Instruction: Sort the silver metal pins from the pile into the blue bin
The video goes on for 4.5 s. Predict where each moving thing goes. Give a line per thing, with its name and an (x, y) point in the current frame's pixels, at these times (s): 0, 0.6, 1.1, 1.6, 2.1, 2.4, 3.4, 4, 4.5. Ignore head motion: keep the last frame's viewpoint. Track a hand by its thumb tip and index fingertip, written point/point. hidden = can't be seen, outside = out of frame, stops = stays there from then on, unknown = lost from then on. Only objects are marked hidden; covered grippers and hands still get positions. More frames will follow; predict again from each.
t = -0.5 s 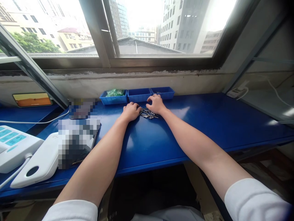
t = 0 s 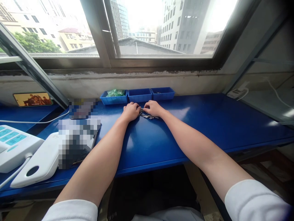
silver metal pin: (144, 109) (143, 105) (144, 102) (141, 101) (149, 91) hidden hidden hidden hidden
left hand: (141, 107)/(140, 108) (142, 106)/(143, 106) (143, 104)/(144, 104) (140, 101)/(141, 102) (138, 104)/(136, 102) (139, 105)/(137, 103) (142, 108)/(140, 108) (142, 109)/(142, 110) (143, 106)/(144, 106)
right hand: (143, 109)/(144, 110) (145, 104)/(144, 106) (146, 99)/(148, 107) (143, 101)/(142, 100) (145, 102)/(148, 92) (146, 101)/(148, 96) (145, 108)/(144, 108) (145, 109)/(144, 109) (144, 101)/(145, 103)

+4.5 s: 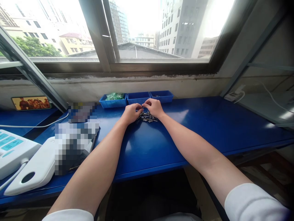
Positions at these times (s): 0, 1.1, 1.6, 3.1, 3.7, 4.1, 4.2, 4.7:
silver metal pin: (143, 107) (153, 95) hidden hidden hidden hidden hidden hidden
silver metal pin: hidden hidden hidden (143, 109) (143, 104) (141, 104) (141, 104) (151, 94)
left hand: (142, 109)/(143, 109) (138, 108)/(137, 106) (139, 110)/(138, 108) (140, 110)/(141, 109) (140, 105)/(141, 104) (139, 104)/(140, 106) (138, 104)/(140, 106) (138, 105)/(137, 102)
right hand: (143, 104)/(144, 106) (154, 102)/(154, 96) (154, 105)/(157, 96) (144, 106)/(144, 108) (144, 102)/(146, 107) (144, 103)/(144, 103) (144, 103)/(143, 103) (152, 100)/(152, 95)

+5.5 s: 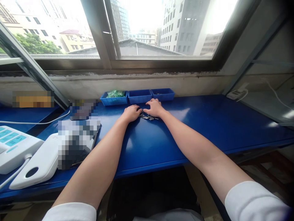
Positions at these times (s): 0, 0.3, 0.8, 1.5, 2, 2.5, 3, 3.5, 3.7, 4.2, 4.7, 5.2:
silver metal pin: hidden hidden (144, 107) (142, 103) (143, 102) (149, 93) hidden hidden hidden hidden hidden hidden
left hand: (142, 109)/(141, 108) (142, 110)/(142, 109) (142, 107)/(142, 106) (142, 103)/(142, 105) (140, 102)/(142, 104) (139, 103)/(137, 101) (140, 106)/(138, 104) (142, 110)/(142, 109) stops
right hand: (144, 109)/(146, 105) (144, 109)/(145, 109) (145, 106)/(145, 105) (143, 103)/(145, 103) (144, 100)/(145, 102) (151, 99)/(151, 94) (157, 103)/(161, 93) (145, 108)/(147, 104) (145, 109)/(145, 109) stops

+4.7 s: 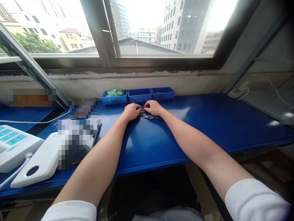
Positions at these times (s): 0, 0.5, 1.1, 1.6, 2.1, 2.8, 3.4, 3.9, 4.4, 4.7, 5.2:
silver metal pin: (143, 109) (142, 108) (142, 103) (141, 102) (142, 102) hidden hidden hidden hidden hidden hidden
left hand: (141, 108)/(143, 109) (142, 108)/(143, 108) (143, 104)/(144, 103) (138, 102)/(140, 103) (140, 103)/(141, 104) (139, 105)/(137, 102) (142, 109)/(142, 109) (143, 108)/(142, 107) (143, 104)/(144, 104) (142, 103)/(143, 105) (140, 102)/(142, 103)
right hand: (145, 109)/(144, 109) (144, 108)/(144, 109) (141, 102)/(143, 102) (143, 102)/(144, 102) (144, 100)/(144, 101) (154, 101)/(159, 91) (144, 109)/(144, 107) (144, 107)/(144, 109) (142, 100)/(147, 108) (143, 101)/(145, 105) (143, 101)/(142, 101)

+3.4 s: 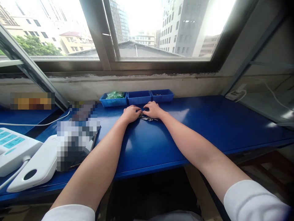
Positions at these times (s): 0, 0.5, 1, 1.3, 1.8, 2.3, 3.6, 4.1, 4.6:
left hand: (141, 111)/(142, 111) (142, 110)/(142, 109) (143, 106)/(144, 106) (141, 106)/(142, 107) (139, 104)/(141, 105) (140, 108)/(137, 106) (142, 110)/(142, 112) (141, 106)/(142, 107) (140, 106)/(142, 106)
right hand: (143, 111)/(144, 109) (143, 109)/(144, 111) (141, 102)/(146, 110) (142, 103)/(145, 107) (143, 103)/(142, 103) (153, 101)/(156, 92) (143, 111)/(143, 112) (144, 104)/(145, 108) (143, 104)/(145, 108)

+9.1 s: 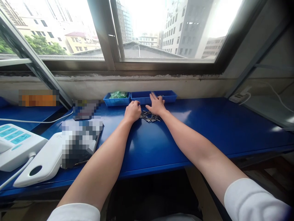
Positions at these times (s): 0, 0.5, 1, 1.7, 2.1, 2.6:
left hand: (139, 105)/(140, 103) (141, 106)/(141, 105) (142, 110)/(143, 111) (142, 107)/(144, 105) stops
right hand: (146, 105)/(150, 94) (146, 105)/(150, 96) (143, 112)/(143, 110) (145, 105)/(143, 106) (144, 102)/(146, 103) (145, 102)/(146, 104)

